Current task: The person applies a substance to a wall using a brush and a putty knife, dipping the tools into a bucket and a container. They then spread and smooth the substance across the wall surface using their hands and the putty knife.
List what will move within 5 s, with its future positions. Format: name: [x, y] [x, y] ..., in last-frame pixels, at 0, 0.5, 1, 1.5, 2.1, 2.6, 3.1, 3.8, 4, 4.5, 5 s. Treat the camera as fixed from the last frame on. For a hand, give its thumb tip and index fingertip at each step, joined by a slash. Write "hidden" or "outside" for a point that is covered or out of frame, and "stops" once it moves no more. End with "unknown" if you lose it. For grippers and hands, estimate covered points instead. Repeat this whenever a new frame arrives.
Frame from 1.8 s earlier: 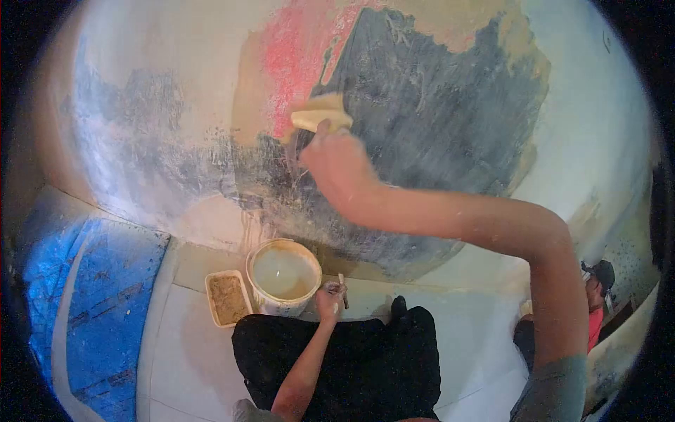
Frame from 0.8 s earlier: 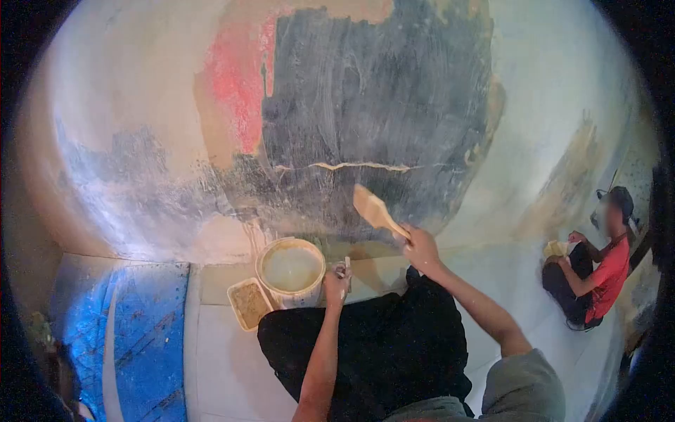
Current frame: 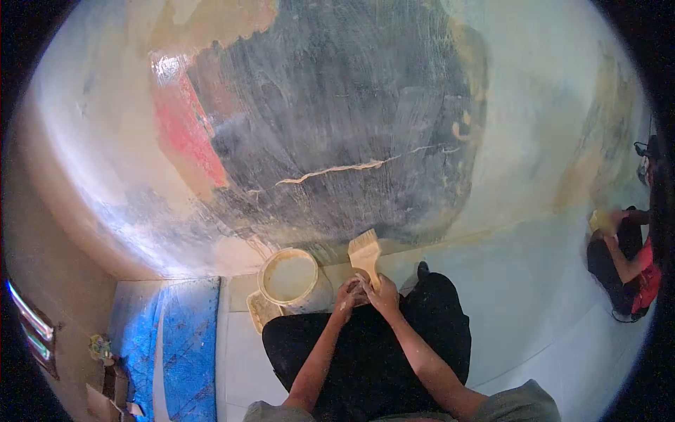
wide paint brush with red-tipped handle: [366, 258] [366, 260] [351, 268] [344, 275] [343, 272] [318, 267] [288, 271] [291, 289] stops
flat metal putty knife blade: [356, 289] [358, 288] hidden hidden hidden [370, 294] [365, 286] [365, 286] [367, 283] [363, 278] [367, 284]
left hand: [363, 284]/[364, 279] [362, 280]/[362, 275] [366, 282]/[367, 284] [355, 277]/[361, 280] [353, 277]/[357, 275] [329, 269]/[335, 272] [288, 286]/[279, 287] [290, 286]/[285, 285] [293, 278]/[286, 273] [363, 285]/[364, 278] [360, 280]/[362, 274]
right hand: [364, 283]/[375, 281] [369, 293]/[377, 281] [365, 294]/[369, 281] [360, 295]/[365, 283] [362, 299]/[372, 290] [367, 298]/[375, 291] [364, 295]/[372, 292] [363, 297]/[371, 293] [364, 291]/[372, 289] [365, 286]/[366, 281] [367, 281]/[366, 280]

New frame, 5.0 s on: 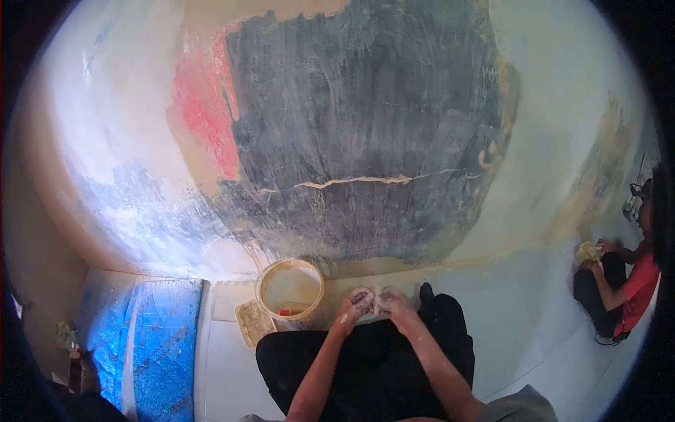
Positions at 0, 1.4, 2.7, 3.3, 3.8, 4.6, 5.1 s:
flat metal putty knife blade: [377, 302] outside outside [321, 1] outside outside [403, 151]
left hand: [369, 298]/[370, 292] [335, 290]/[346, 289] [330, 295]/[340, 293] [330, 294]/[341, 295] [332, 296]/[341, 295] [332, 295]/[341, 294] [261, 324]/[276, 326]
right hand: [378, 300]/[376, 298] [347, 5]/outside outside outside outside outside [419, 166]/[412, 156]

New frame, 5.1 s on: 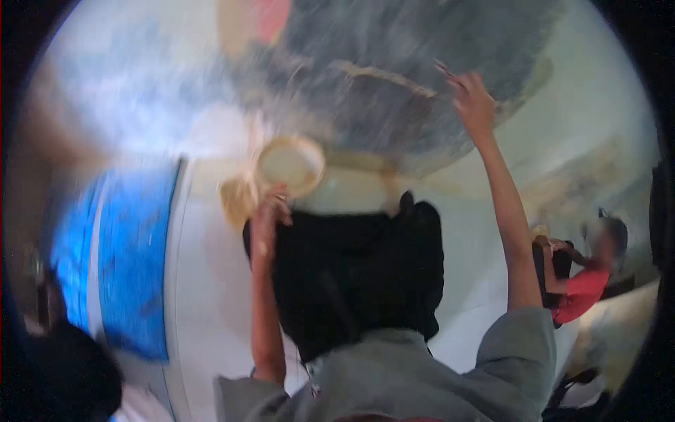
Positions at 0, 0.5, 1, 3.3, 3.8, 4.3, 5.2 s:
flat metal putty knife blade: [448, 73] [476, 194] [492, 185] hidden hidden hidden outside
left hand: [274, 195]/[286, 200] [214, 321]/[214, 320] [234, 325]/[225, 325] unknown
right hand: [457, 90]/[455, 79] [475, 199]/[477, 198] [490, 189]/[494, 191] unknown

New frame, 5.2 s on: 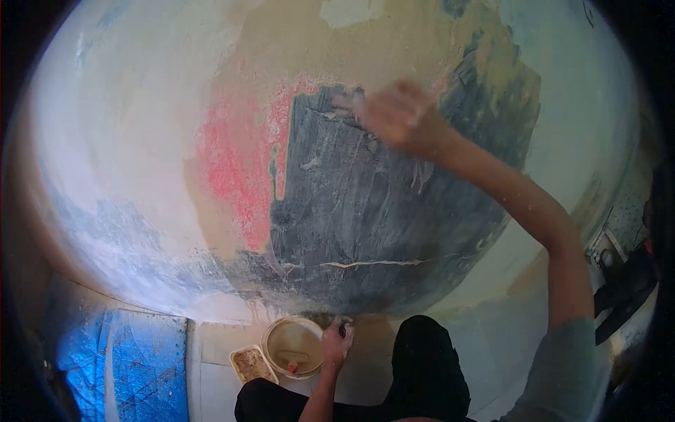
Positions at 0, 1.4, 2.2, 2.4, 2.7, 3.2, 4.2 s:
flat metal putty knife blade: [350, 103] [306, 101] [278, 132] [322, 75] [349, 93] [279, 108] hidden
left hand: [350, 325]/[348, 321] [331, 319]/[334, 320] [328, 318]/[331, 317] stops
right hand: [375, 113]/[367, 103] [327, 109]/[327, 103] [303, 126]/[302, 125] [335, 101]/[336, 99] [355, 125]/[345, 117] [310, 142]/[299, 137] [282, 167]/[271, 165]

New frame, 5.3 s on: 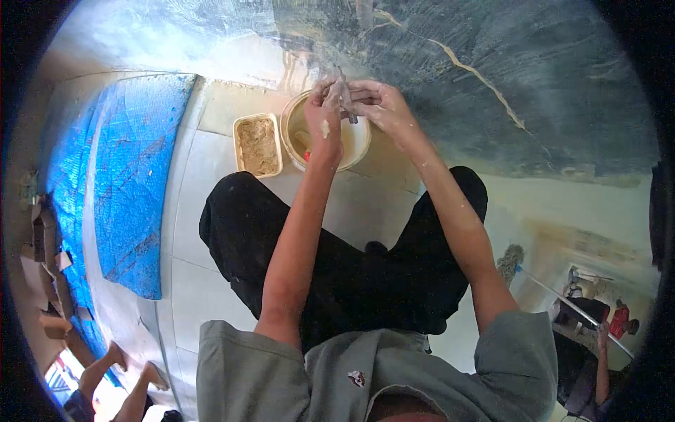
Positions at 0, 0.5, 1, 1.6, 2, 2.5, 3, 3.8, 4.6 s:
flat metal putty knife blade: [347, 98] [361, 100] [363, 106] [400, 38] hidden outside hidden hidden hidden
left hand: [340, 82]/[341, 80] [357, 87]/[353, 87] [357, 85]/[351, 82] [318, 84]/[331, 78] [304, 89]/[319, 82] [304, 90]/[317, 87] [303, 93]/[319, 89] [298, 94]/[317, 90] [297, 97]/[312, 91]
right hand: [349, 103]/[345, 89] [366, 108]/[360, 99] [359, 113]/[360, 106] [402, 60]/[409, 54] unknown

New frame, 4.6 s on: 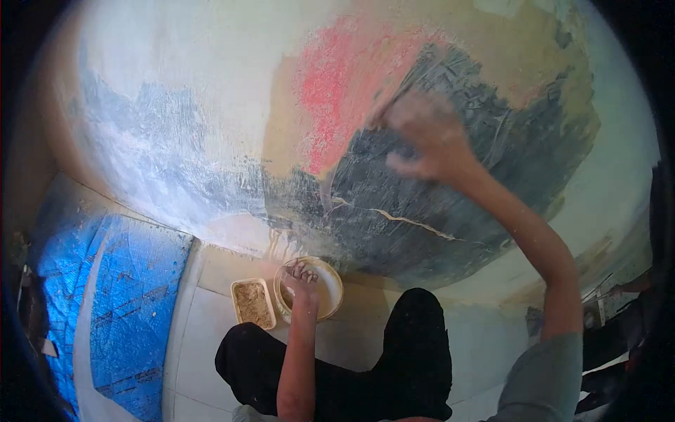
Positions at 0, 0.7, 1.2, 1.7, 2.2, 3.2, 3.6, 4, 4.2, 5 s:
flat metal putty knife blade: [384, 110] [391, 110] [372, 125] [405, 125] [425, 121] [425, 113] [418, 93] [378, 135] [388, 133] [433, 135]
right hand: [399, 142]/[399, 104] [408, 141]/[404, 103] [395, 141]/[393, 101] [407, 164]/[409, 128] [412, 166]/[426, 129] [418, 155]/[428, 120] [403, 144]/[412, 107] [383, 170]/[387, 136] [378, 173]/[388, 140] [389, 182]/[404, 153]

